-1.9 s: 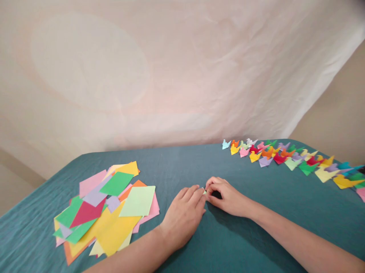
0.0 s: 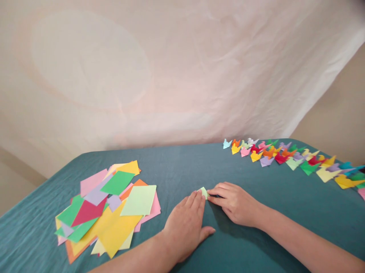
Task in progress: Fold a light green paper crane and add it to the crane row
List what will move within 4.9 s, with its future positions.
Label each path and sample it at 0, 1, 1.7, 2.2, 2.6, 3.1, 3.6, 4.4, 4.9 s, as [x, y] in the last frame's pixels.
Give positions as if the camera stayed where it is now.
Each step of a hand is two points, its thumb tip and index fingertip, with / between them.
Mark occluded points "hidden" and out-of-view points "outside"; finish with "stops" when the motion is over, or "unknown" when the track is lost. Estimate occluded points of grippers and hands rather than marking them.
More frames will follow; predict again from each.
left hand: [216, 230]/[208, 198] [214, 229]/[208, 199] [214, 227]/[209, 199] [209, 222]/[204, 202] [205, 217]/[201, 204] [202, 213]/[199, 204] [198, 200]/[197, 203] [204, 204]/[208, 194] [204, 207]/[207, 196]
right hand: [218, 203]/[207, 202] [220, 203]/[207, 202] [215, 203]/[207, 203] [216, 204]/[208, 202] [216, 203]/[209, 204] [220, 190]/[206, 191] [201, 192]/[198, 190] [208, 186]/[210, 185] [214, 195]/[210, 195]

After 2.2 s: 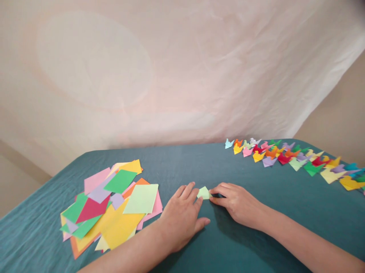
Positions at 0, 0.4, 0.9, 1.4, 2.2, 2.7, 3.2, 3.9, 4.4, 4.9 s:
left hand: [211, 221]/[205, 201] [207, 216]/[202, 203] [204, 212]/[201, 203] [200, 200]/[199, 203] [205, 203]/[210, 194] [206, 206]/[209, 195] [203, 205]/[208, 195] [201, 203]/[206, 203] [204, 210]/[210, 201] [207, 213]/[208, 200]
right hand: [218, 203]/[209, 202] [218, 203]/[210, 204] [222, 189]/[208, 190] [203, 191]/[200, 190] [210, 186]/[211, 184] [216, 195]/[212, 195] [214, 196]/[210, 199] [211, 190]/[212, 196] stops

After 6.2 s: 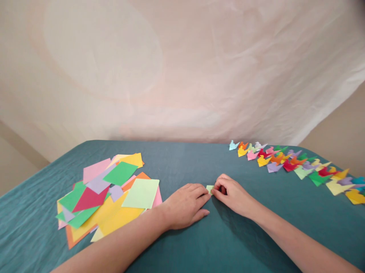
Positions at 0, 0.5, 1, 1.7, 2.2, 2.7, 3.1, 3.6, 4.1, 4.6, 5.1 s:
left hand: [211, 215]/[213, 199] [212, 214]/[213, 199] [211, 214]/[214, 199] [212, 213]/[214, 199] [211, 211]/[214, 199] [211, 211]/[213, 199] [210, 209]/[212, 199] [209, 214]/[207, 202] [202, 197]/[209, 194] [205, 205]/[212, 197] [207, 205]/[212, 198]
right hand: [214, 190]/[216, 194] [216, 188]/[216, 191] [224, 198]/[212, 196] [223, 198]/[212, 197] [223, 198]/[215, 197] [227, 194]/[212, 191] [221, 197]/[209, 194] [222, 197]/[210, 194] [222, 197]/[211, 194] [223, 197]/[213, 194] [226, 194]/[212, 193]

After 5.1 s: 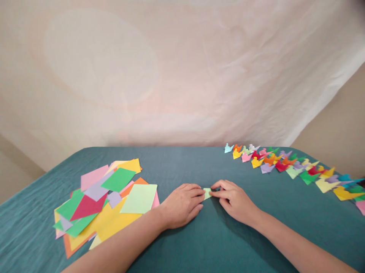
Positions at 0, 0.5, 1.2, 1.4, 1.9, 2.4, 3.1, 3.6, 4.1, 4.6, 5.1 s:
small light green folded paper: [207, 193] [208, 192] [210, 188] [209, 188] [211, 190] [212, 191] [212, 185] [210, 184] [213, 192] stops
left hand: [203, 207]/[209, 200] [207, 209]/[211, 199] [210, 194]/[207, 173] [214, 193]/[207, 171] [214, 192]/[211, 184] [213, 185]/[210, 193] [210, 183]/[210, 187] [210, 184]/[209, 188] [212, 189]/[210, 192] stops
right hand: [222, 196]/[208, 196] [212, 196]/[210, 191] [212, 190]/[213, 185] [213, 186]/[213, 179] [216, 184]/[215, 179] [215, 186]/[215, 192] [210, 192]/[213, 199] [210, 192]/[214, 201] [216, 187]/[216, 189] [218, 189]/[217, 193] [216, 191]/[215, 193]

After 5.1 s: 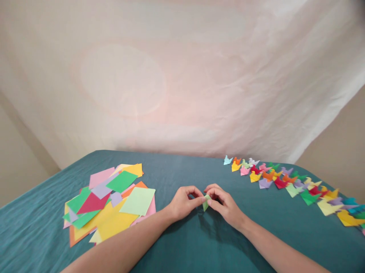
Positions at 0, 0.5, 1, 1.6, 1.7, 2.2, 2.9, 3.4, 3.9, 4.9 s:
left hand: [206, 198]/[204, 201] [205, 196]/[201, 198] [205, 194]/[204, 191] [203, 194]/[203, 190] [203, 194]/[203, 191] [201, 193]/[202, 190] [196, 194]/[199, 192] [199, 199]/[204, 201] [198, 206]/[204, 206] [200, 207]/[204, 206]
right hand: [208, 200]/[207, 202] [209, 197]/[208, 201] [206, 197]/[207, 203] [208, 195]/[208, 198] [208, 194]/[208, 197] [209, 194]/[208, 197] [207, 199]/[205, 199] [208, 199]/[206, 200] [211, 203]/[205, 204] [211, 211]/[206, 210]

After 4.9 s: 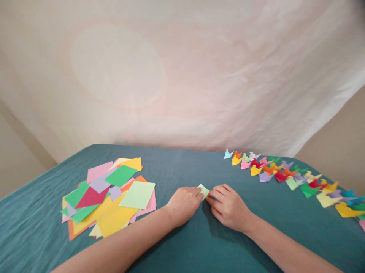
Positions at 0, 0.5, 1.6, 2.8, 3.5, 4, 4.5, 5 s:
left hand: [201, 200]/[205, 200] [202, 200]/[204, 198] [204, 200]/[207, 192] [200, 192]/[198, 194] [199, 192]/[202, 186] stops
right hand: [212, 204]/[206, 203] [212, 202]/[208, 204] [211, 200]/[204, 198] [206, 202]/[201, 196] [204, 205]/[201, 193] [204, 204]/[201, 193] [209, 200]/[202, 195] [212, 194]/[206, 193]

